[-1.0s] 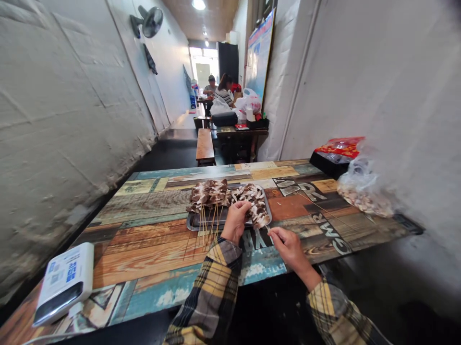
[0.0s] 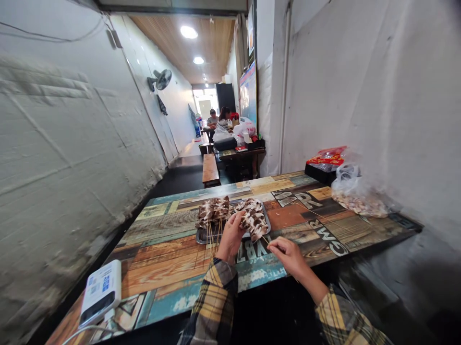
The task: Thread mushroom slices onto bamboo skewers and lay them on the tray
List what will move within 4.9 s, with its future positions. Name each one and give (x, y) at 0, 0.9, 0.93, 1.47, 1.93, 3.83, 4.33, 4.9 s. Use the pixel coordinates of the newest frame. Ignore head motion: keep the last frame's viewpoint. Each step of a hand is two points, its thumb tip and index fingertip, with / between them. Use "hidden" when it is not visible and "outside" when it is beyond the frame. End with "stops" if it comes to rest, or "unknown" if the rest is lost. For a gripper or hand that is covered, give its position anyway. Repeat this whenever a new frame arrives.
bamboo skewer full of mushroom slices: (259, 230) (260, 232) (259, 230) (216, 220) (215, 221) (222, 215) stops
left hand: (242, 215)/(245, 213) (190, 243)/(194, 243) (190, 245)/(193, 244) (184, 251)/(188, 251) (185, 252)/(188, 250) (198, 255)/(195, 260) (191, 267)/(189, 270) (284, 261)/(281, 253)
right hand: (270, 245)/(268, 251) (261, 246)/(261, 248) (259, 245)/(258, 248) (206, 224)/(212, 228) (210, 234)/(209, 242) (314, 221)/(315, 224) unknown

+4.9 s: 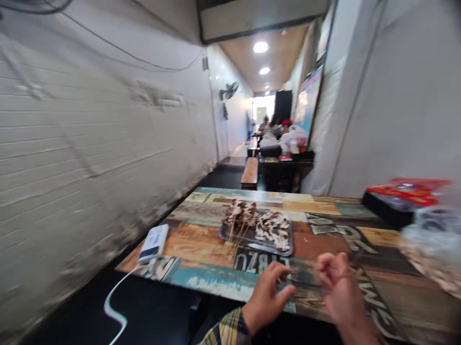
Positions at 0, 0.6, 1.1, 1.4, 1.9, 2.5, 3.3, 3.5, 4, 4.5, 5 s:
thin bamboo skewer: hidden (320, 280) (310, 303) (346, 297) (356, 291) (356, 290) (306, 244) (304, 242) (294, 246) stops
left hand: (294, 289)/(295, 279) (271, 274)/(268, 285) (278, 279)/(271, 289) (271, 254)/(266, 264) (282, 230)/(284, 233) (275, 229)/(279, 230) (282, 232)/(287, 232) (281, 226)/(281, 228) (278, 220)/(276, 220) (279, 221)/(278, 220) (277, 219)/(274, 218)
right hand: (348, 254)/(328, 270) (315, 266)/(310, 275) (282, 286)/(275, 281) (314, 274)/(307, 271) (325, 267)/(321, 270) (325, 265)/(323, 270) (299, 216)/(300, 220) (297, 216)/(295, 220) (283, 228)/(276, 227) stops

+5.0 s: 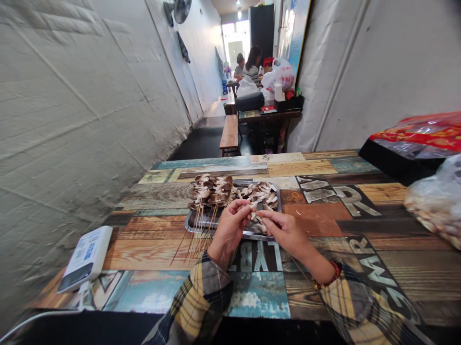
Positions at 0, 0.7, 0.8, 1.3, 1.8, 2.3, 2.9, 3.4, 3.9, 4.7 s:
thin bamboo skewer: (277, 236) (276, 237) (276, 238) (276, 238) (276, 240) (290, 225) (287, 229) (268, 231) stops
mushroom slice: (256, 214) (256, 218) (256, 219) (259, 217) (257, 219) (277, 203) (270, 208) (255, 219) stops
mushroom slice: (249, 205) (249, 207) (250, 207) (254, 211) (255, 215) (274, 200) (268, 205) (251, 216) stops
mushroom slice: hidden hidden hidden hidden hidden hidden (250, 210) (243, 199) (244, 203) (246, 203)
left hand: (253, 207)/(249, 205) (254, 209)/(249, 204) (255, 210)/(249, 203) (260, 210)/(259, 214) (258, 210)/(253, 217) (249, 204)/(251, 205) (254, 211)/(254, 213) (249, 206)/(245, 194) (246, 203)/(244, 200) (246, 204)/(240, 202)
right hand: (262, 220)/(253, 215) (262, 220)/(257, 224) (262, 219)/(259, 226) (261, 216)/(261, 227) (260, 219)/(257, 227) (278, 203)/(273, 207) (272, 207)/(268, 212) (261, 220)/(257, 227) stops

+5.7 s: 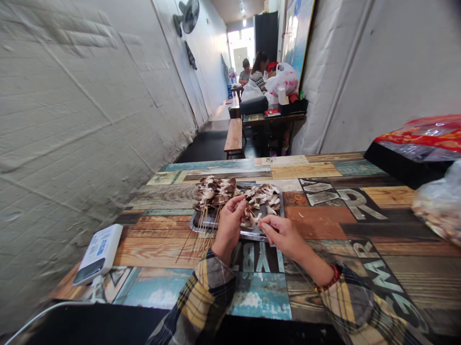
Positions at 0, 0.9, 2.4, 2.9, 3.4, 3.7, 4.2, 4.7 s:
thin bamboo skewer: (268, 231) (270, 231) (275, 232) (274, 235) (278, 234) (290, 218) (290, 217) (282, 220)
mushroom slice: (256, 221) (260, 221) (264, 218) (270, 212) (277, 206) (281, 203) (281, 201) (273, 209)
mushroom slice: (253, 218) (256, 218) hidden hidden hidden (278, 201) (275, 203) (271, 206)
mushroom slice: (246, 200) (253, 206) (259, 209) (256, 209) (262, 211) (276, 198) (277, 197) (270, 204)
left hand: (248, 202)/(246, 199) (253, 205)/(251, 206) (260, 211)/(259, 211) (257, 206)/(258, 211) (261, 210)/(262, 215) (257, 209)/(259, 207) (263, 220)/(267, 222) (256, 207)/(253, 208)
right hand: (261, 224)/(259, 231) (263, 222)/(261, 229) (265, 218)/(264, 225) (263, 220)/(259, 225) (265, 218)/(261, 225) (281, 203)/(277, 209) (283, 202)/(280, 207) (275, 209)/(272, 214)

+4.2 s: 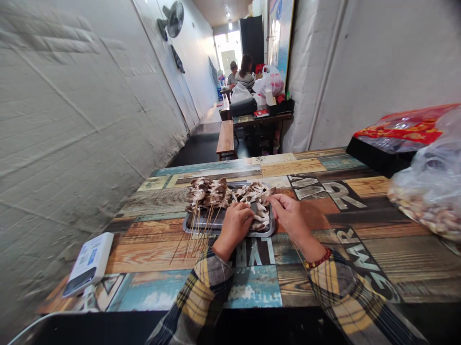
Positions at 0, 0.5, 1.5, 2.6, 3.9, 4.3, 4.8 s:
thin bamboo skewer: (277, 212) (270, 215) (256, 221) (256, 222) (274, 208) (272, 211) (268, 216)
mushroom slice: (268, 197) (261, 206) (250, 216) (250, 217) hidden hidden hidden
mushroom slice: (263, 200) (259, 203) (247, 214) (247, 214) hidden hidden hidden
mushroom slice: (264, 194) (258, 201) (245, 211) (245, 212) hidden hidden hidden
mushroom slice: hidden (242, 203) (237, 202) (238, 198) (245, 205) (245, 204) (256, 203)
left hand: (254, 217)/(257, 218) (245, 205)/(243, 206) (237, 202)/(237, 201) (241, 205)/(237, 195) (245, 204)/(246, 205) (246, 203)/(247, 203) (254, 202)/(253, 208)
right hand: (269, 198)/(268, 203) (262, 205)/(260, 210) (253, 218)/(249, 223) (252, 218)/(249, 224) (269, 198)/(268, 204) (266, 201)/(263, 207) (258, 209)/(256, 216)

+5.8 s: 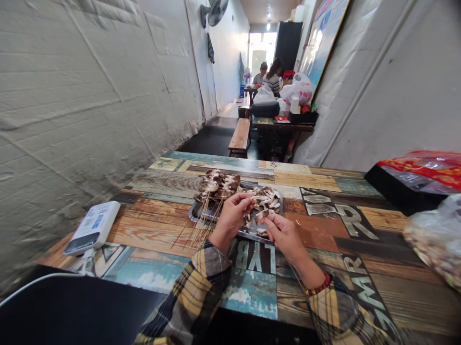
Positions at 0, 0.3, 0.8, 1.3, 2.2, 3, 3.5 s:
thin bamboo skewer: (267, 225) (267, 225) (269, 224) (287, 215) (282, 216) (272, 217) (271, 216)
mushroom slice: (258, 213) (258, 212) (261, 211) (280, 201) (274, 202) (262, 205) (261, 204)
left hand: (254, 199)/(253, 197) (255, 200)/(254, 198) (260, 205)/(259, 207) (260, 207)/(263, 206) (264, 211)/(262, 212) (257, 201)/(252, 201) (252, 196)/(253, 194)
right hand: (264, 220)/(260, 224) (264, 220)/(261, 224) (265, 219)/(262, 224) (285, 206)/(281, 210) (280, 208)/(276, 213) (270, 216)/(265, 221) (270, 216)/(265, 222)

